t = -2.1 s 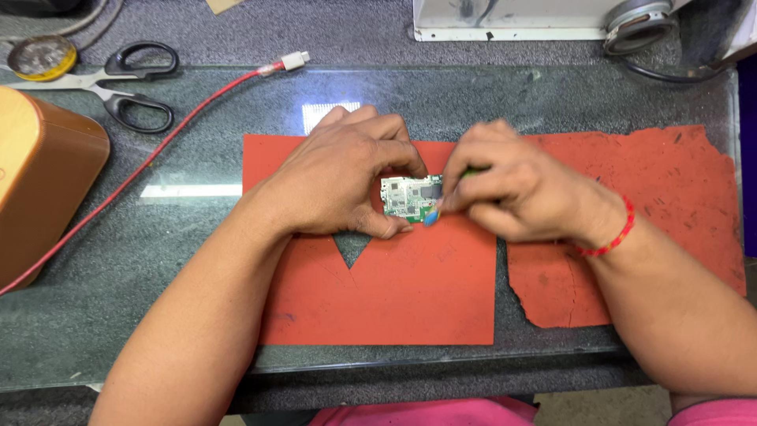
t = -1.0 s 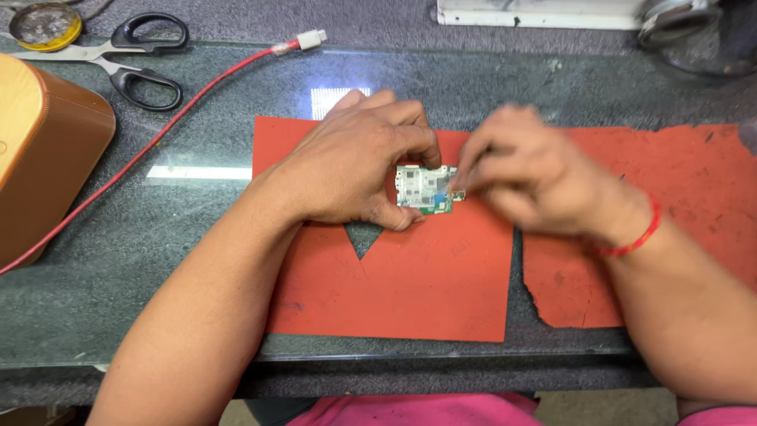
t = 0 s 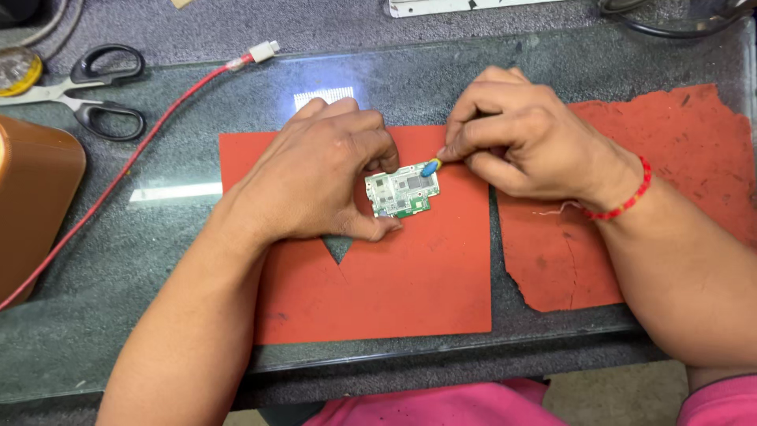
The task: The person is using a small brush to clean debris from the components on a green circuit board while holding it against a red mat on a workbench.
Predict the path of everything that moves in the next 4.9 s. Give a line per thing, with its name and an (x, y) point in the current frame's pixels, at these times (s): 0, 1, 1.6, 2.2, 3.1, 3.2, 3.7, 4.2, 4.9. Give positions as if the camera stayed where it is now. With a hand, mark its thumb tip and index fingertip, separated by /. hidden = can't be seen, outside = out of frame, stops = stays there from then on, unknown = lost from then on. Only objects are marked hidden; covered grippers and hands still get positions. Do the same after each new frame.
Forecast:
small green circuit board: (402, 191) (400, 195) (393, 189) (394, 186) (362, 193) (382, 197) (383, 196) (385, 193) (379, 201)
small blue and green brush: (447, 154) (440, 161) (431, 187) (430, 165) (382, 195) (398, 166) (430, 154) (431, 157) (418, 185)
left hand: (386, 230)/(378, 176) (385, 239)/(398, 165) (371, 227)/(400, 171) (373, 224)/(391, 157) (363, 241)/(387, 135) (369, 238)/(389, 146) (370, 240)/(377, 178) (366, 228)/(380, 177) (356, 231)/(377, 184)
right hand: (469, 156)/(455, 160) (459, 157)/(444, 163) (461, 192)/(450, 202) (462, 173)/(435, 181) (405, 206)/(376, 214) (423, 169)/(391, 172) (450, 151)/(426, 158) (449, 156)/(428, 160) (445, 192)/(429, 204)

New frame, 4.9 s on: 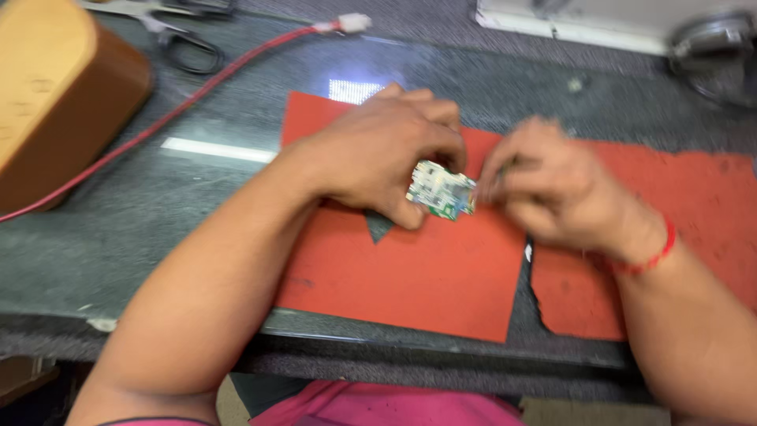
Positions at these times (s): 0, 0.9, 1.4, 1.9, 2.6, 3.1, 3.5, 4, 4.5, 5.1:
small blue and green brush: (481, 185) (491, 189) (473, 201) (469, 187) (472, 164) (450, 178) (482, 167) (457, 182) (485, 184) (482, 176)
left hand: (411, 215)/(444, 174) (415, 215)/(450, 173) (418, 220)/(452, 169) (422, 220)/(452, 159) (419, 219)/(451, 163) (419, 218)/(466, 138) (424, 215)/(449, 170) (419, 216)/(480, 125) (427, 212)/(452, 167) (427, 215)/(454, 172)
right hand: (506, 198)/(490, 205) (509, 200)/(499, 207) (496, 209)/(480, 219) (497, 193)/(463, 199) (492, 169)/(469, 172) (480, 192)/(450, 196) (500, 171)/(483, 174) (485, 188)/(458, 194) (512, 188)/(496, 197) (504, 185)/(491, 189)

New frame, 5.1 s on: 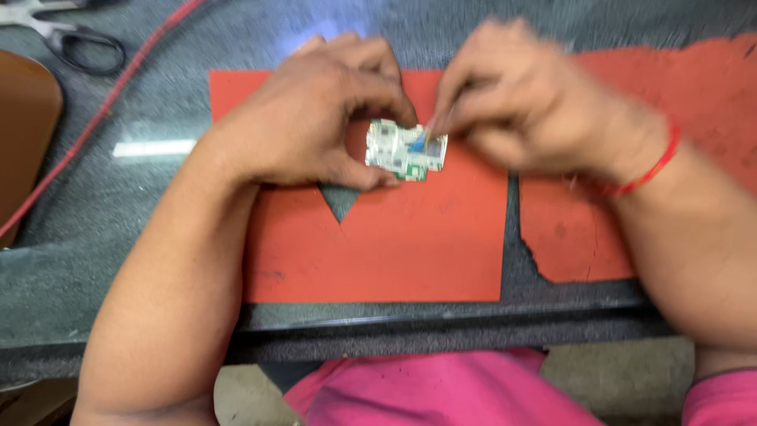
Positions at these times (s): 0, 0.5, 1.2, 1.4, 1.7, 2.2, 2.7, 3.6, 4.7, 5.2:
small green circuit board: (406, 149) (404, 148) (398, 149) (395, 149) (386, 142) (378, 152) (382, 147) (390, 158) (394, 163) (398, 163)
small blue and green brush: (439, 124) (446, 129) (436, 140) (434, 118) (446, 71) (416, 128) (418, 132) (428, 99) (429, 131) (423, 129)
left hand: (383, 185)/(403, 127) (380, 184)/(401, 128) (385, 189)/(401, 126) (388, 188)/(391, 125) (408, 184)/(366, 109) (356, 209)/(400, 110) (377, 209)/(408, 90) (380, 216)/(385, 106) (386, 216)/(398, 103) (387, 217)/(413, 78)
right hand: (468, 130)/(450, 139) (479, 134)/(455, 140) (462, 156)/(437, 161) (455, 132)/(427, 130) (456, 76)/(437, 61) (451, 135)/(407, 144) (445, 141)/(409, 153) (448, 100)/(420, 102) (455, 135)/(421, 151) (449, 129)/(426, 140)

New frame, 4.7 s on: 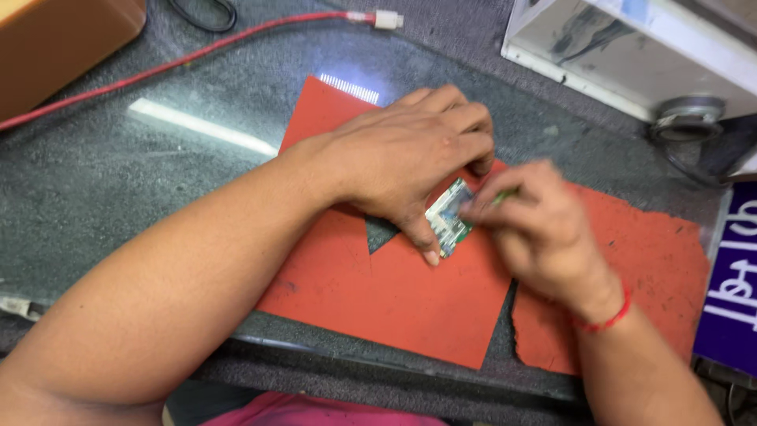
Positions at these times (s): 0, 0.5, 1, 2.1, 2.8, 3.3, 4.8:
small blue and green brush: (479, 205) (475, 201) (483, 203) (464, 235) (481, 202) (479, 192) (458, 212)
left hand: (423, 259)/(472, 175) (419, 260)/(490, 163) (411, 268)/(498, 152) (418, 254)/(466, 188) (419, 259)/(462, 187) (413, 260)/(478, 181) (414, 262)/(515, 149)
right hand: (495, 216)/(471, 217) (493, 210)/(478, 211) (501, 206)/(483, 208) (486, 243)/(466, 251) (505, 210)/(487, 211) (497, 201)/(485, 202) (475, 223)/(460, 230)

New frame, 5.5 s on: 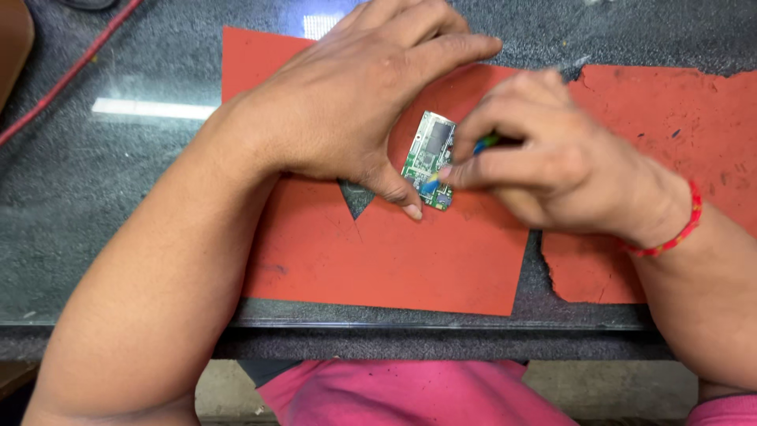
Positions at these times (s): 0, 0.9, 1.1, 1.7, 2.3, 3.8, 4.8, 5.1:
small blue and green brush: (458, 166) (478, 157) (485, 117) (447, 172) (457, 106) (462, 118) (448, 131) (436, 175)
left hand: (408, 219)/(502, 40) (402, 211)/(440, 118) (401, 213)/(449, 117) (403, 218)/(489, 52) (402, 209)/(482, 56) (400, 214)/(477, 53) (395, 213)/(476, 59) (398, 220)/(484, 55)
right hand: (481, 178)/(463, 190) (516, 168)/(481, 184) (509, 121)/(484, 132) (469, 179)/(447, 193) (483, 125)/(453, 143) (492, 134)/(461, 146) (484, 137)/(443, 147) (459, 185)/(433, 196)

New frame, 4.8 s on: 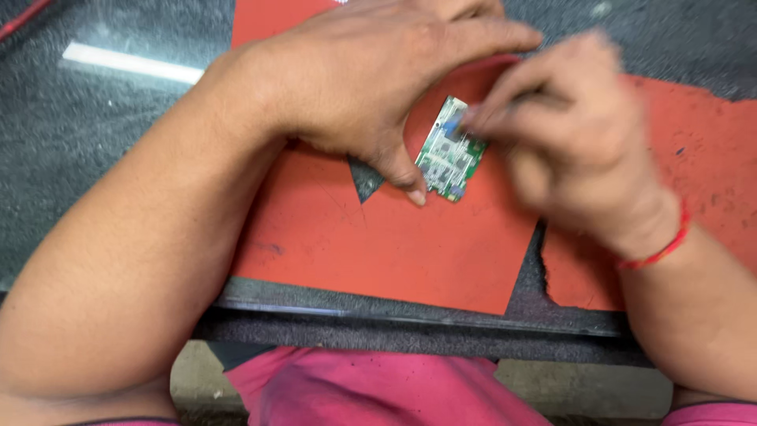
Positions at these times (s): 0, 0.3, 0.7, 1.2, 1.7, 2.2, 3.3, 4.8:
small green circuit board: (452, 149) (448, 149) (453, 152) (452, 153) (453, 153) (454, 152) (450, 153) (470, 117)
small blue and green brush: (479, 115) (458, 159) (478, 106) (502, 119) (506, 148) (497, 111) (475, 127) (490, 87)
left hand: (409, 193)/(521, 43) (409, 200)/(538, 38) (423, 200)/(538, 26) (421, 202)/(536, 21) (422, 196)/(539, 25) (427, 197)/(539, 34) (414, 193)/(521, 39) (486, 157)/(468, 27)
right hand: (513, 126)/(473, 130) (479, 172)/(453, 179) (498, 126)/(474, 139) (524, 140)/(498, 148) (532, 159)/(504, 165) (535, 116)/(503, 119) (524, 141)/(482, 147) (493, 131)/(486, 114)

